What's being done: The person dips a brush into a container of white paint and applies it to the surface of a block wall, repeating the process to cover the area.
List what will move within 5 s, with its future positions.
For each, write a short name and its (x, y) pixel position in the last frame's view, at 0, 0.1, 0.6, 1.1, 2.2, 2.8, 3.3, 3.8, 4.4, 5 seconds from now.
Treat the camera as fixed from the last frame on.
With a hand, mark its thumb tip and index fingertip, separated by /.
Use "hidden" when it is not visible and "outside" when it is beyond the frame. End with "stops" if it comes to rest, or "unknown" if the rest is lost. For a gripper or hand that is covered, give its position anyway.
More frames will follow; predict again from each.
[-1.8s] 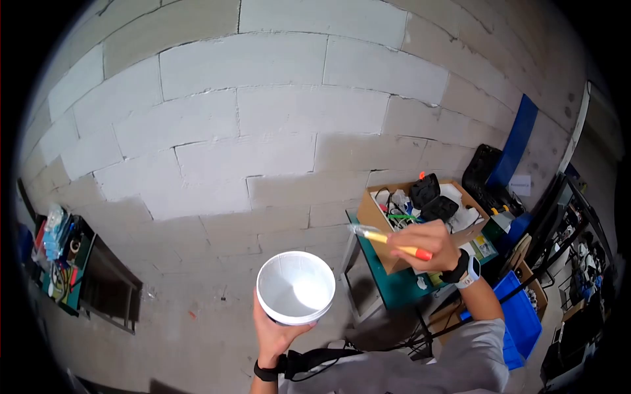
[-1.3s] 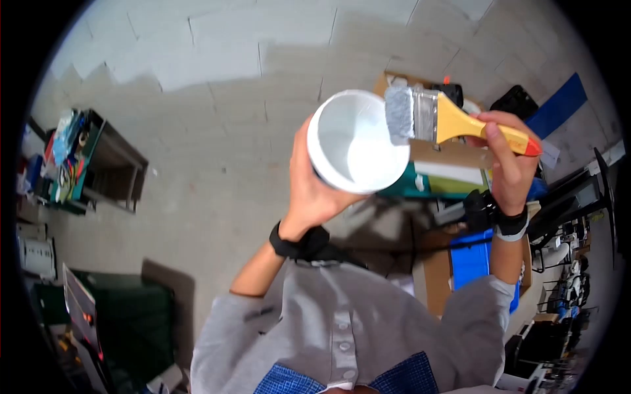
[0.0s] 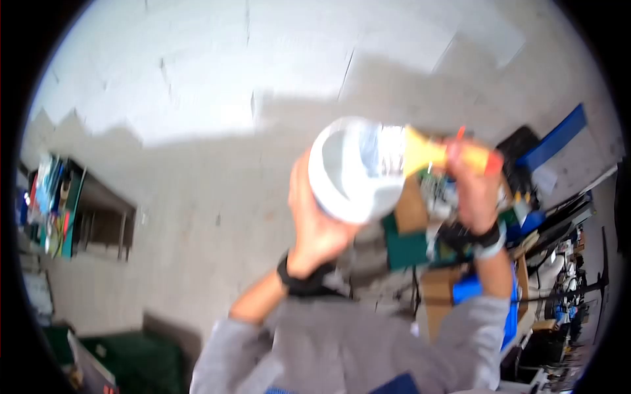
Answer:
white plastic paint tub: (355, 170) (359, 139) (366, 51) (353, 47) (323, 41) (300, 42) (322, 44) (326, 47) stops
yellow paintbrush with red tip: (424, 152) (431, 121) (475, 4) (505, 26) (495, 23) outside (494, 23) outside (503, 34) outside
left hand: (372, 206)/(321, 146) (377, 176)/(328, 109) (377, 74)/(346, 35) (363, 66)/(336, 35) (332, 58)/(306, 31) (311, 61)/(283, 31) (332, 61)/(307, 33) (334, 66)/(313, 34) (337, 64)/(312, 33) (338, 63)/(317, 31)
right hand: (450, 151)/(444, 144) (457, 121)/(448, 116) (490, 13)/(488, 12) (509, 28)/(512, 30) (499, 23)/(501, 25) outside (495, 22)/(497, 23) outside (503, 33)/(506, 34) outside

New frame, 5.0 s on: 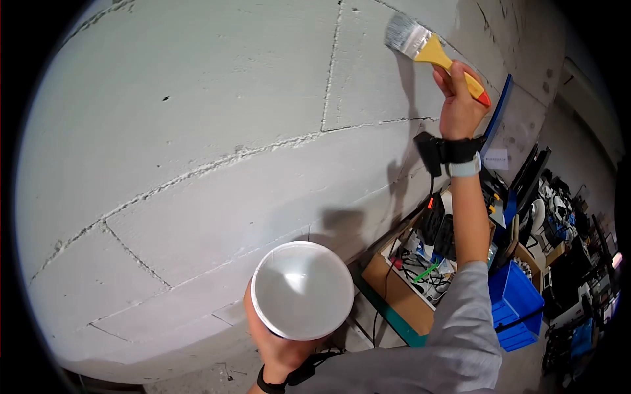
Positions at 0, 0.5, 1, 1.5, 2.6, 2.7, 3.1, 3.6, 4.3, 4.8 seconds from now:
white plastic paint tub: (303, 291) (307, 282) (340, 281) (361, 265) (397, 250) (397, 251) (376, 247) (394, 238) (314, 313) outside
yellow paintbrush with red tip: (437, 55) (468, 88) (418, 121) (451, 113) (447, 98) (444, 87) (473, 81) (445, 61) (418, 71) (415, 163)
left hand: (336, 320)/(267, 269) (340, 312)/(270, 267) (359, 318)/(306, 259) (382, 304)/(333, 245) (412, 285)/(375, 234) (410, 286)/(378, 234) (404, 276)/(346, 233) (414, 270)/(371, 225) (348, 346)/(281, 303) outside
right hand: (455, 63)/(453, 59) (469, 86)/(470, 86) (432, 131)/(429, 127) (447, 115)/(450, 114) (455, 103)/(461, 99) (450, 94)/(455, 90) (473, 83)/(476, 81) (444, 67)/(453, 65) (416, 83)/(422, 81) (422, 160)/(426, 158)

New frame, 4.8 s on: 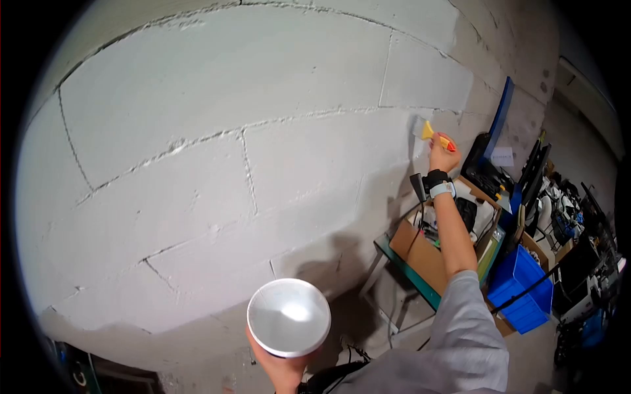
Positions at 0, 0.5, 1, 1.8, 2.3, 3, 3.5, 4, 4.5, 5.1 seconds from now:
white plastic paint tub: (288, 318) (344, 359) (461, 393) (470, 393) outside outside outside (425, 374) (405, 278) (381, 227)
yellow paintbrush with red tip: (430, 133) (436, 289) (500, 360) (518, 368) (511, 367) outside outside (450, 367) (450, 210) (410, 126)
left hand: (323, 339)/(260, 309) (367, 382)/(313, 349) outside/(446, 391) outside/(461, 389) outside outside outside (438, 383)/(406, 369) (422, 294)/(384, 268) (403, 241)/(363, 224)
right hand: (435, 131)/(437, 130) (436, 291)/(440, 285) (500, 361)/(506, 356) (518, 368)/(523, 365) (511, 367)/(516, 363) outside outside (458, 362)/(461, 358) (470, 208)/(466, 204) (410, 140)/(413, 133)

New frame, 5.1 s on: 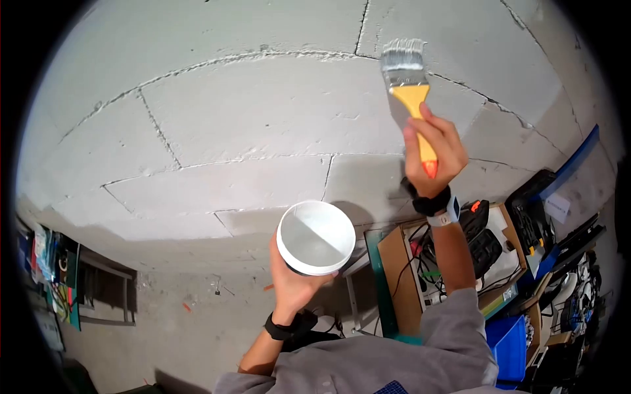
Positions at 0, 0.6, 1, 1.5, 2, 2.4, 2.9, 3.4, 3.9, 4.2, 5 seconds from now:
white plastic paint tub: (315, 238) (288, 235) (278, 243) (286, 252) (311, 261) (317, 258) (310, 257) (324, 262) (333, 265) (358, 263) (385, 255)
yellow paintbrush with red tip: (413, 101) (427, 116) (433, 95) (388, 124) (382, 99) (448, 120) (456, 109) (453, 113) (461, 129) (500, 128) (478, 106)
left hand: (336, 271)/(292, 223) (304, 274)/(267, 212) (296, 279)/(261, 217) (301, 286)/(266, 227) (321, 297)/(294, 236) (331, 294)/(300, 233) (324, 289)/(288, 234) (337, 299)/(307, 236) (341, 302)/(314, 238) (362, 298)/(339, 237) (392, 291)/(369, 234)
right hand: (409, 126)/(414, 116) (437, 136)/(434, 126) (445, 112)/(445, 102) (404, 138)/(405, 129) (396, 126)/(396, 117) (458, 137)/(458, 129) (466, 126)/(465, 118) (461, 130)/(462, 124) (471, 142)/(470, 137) (515, 140)/(513, 133) (483, 122)/(482, 111)

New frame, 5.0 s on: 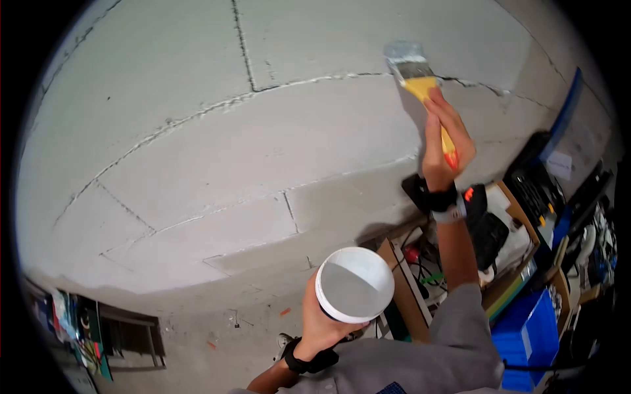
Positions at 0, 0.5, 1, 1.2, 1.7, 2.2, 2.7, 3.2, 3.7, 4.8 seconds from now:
white plastic paint tub: (354, 285) (311, 306) (245, 352) (229, 354) (254, 347) (279, 340) (216, 379) outside outside outside
yellow paintbrush with red tip: (422, 93) (421, 111) (242, 172) (325, 76) (440, 55) (350, 97) (315, 98) outside hidden outside
left hand: (368, 320)/(333, 266) (333, 337)/(289, 291) (270, 380)/(225, 336) (254, 381)/(209, 341) (277, 377)/(235, 333) (298, 368)/(254, 319) outside/(200, 365) outside/(195, 393) outside outside
right hand: (433, 112)/(428, 98) (428, 129)/(432, 112) (261, 187)/(262, 161) (332, 92)/(338, 68) (461, 66)/(456, 51) (377, 96)/(364, 79) (320, 101)/(314, 86) outside unknown

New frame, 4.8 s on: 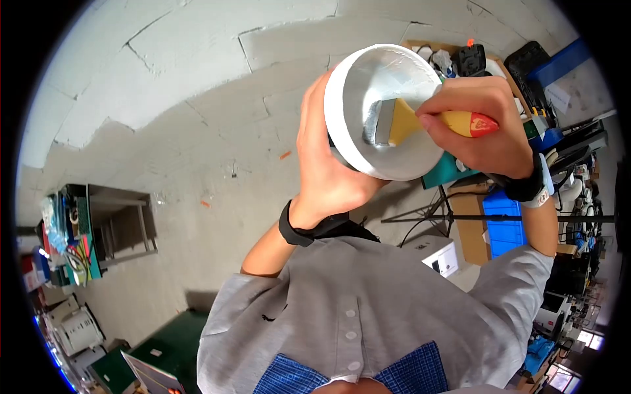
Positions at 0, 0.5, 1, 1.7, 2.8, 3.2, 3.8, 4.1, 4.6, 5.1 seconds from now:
white plastic paint tub: (384, 112) outside outside outside outside outside outside outside outside outside
yellow paintbrush with red tip: (419, 122) outside hidden hidden hidden hidden hidden hidden hidden hidden
left hand: (395, 155)/(349, 65) (337, 19)/outside outside outside outside outside outside outside outside outside
right hand: (427, 118)/(434, 112) outside unknown

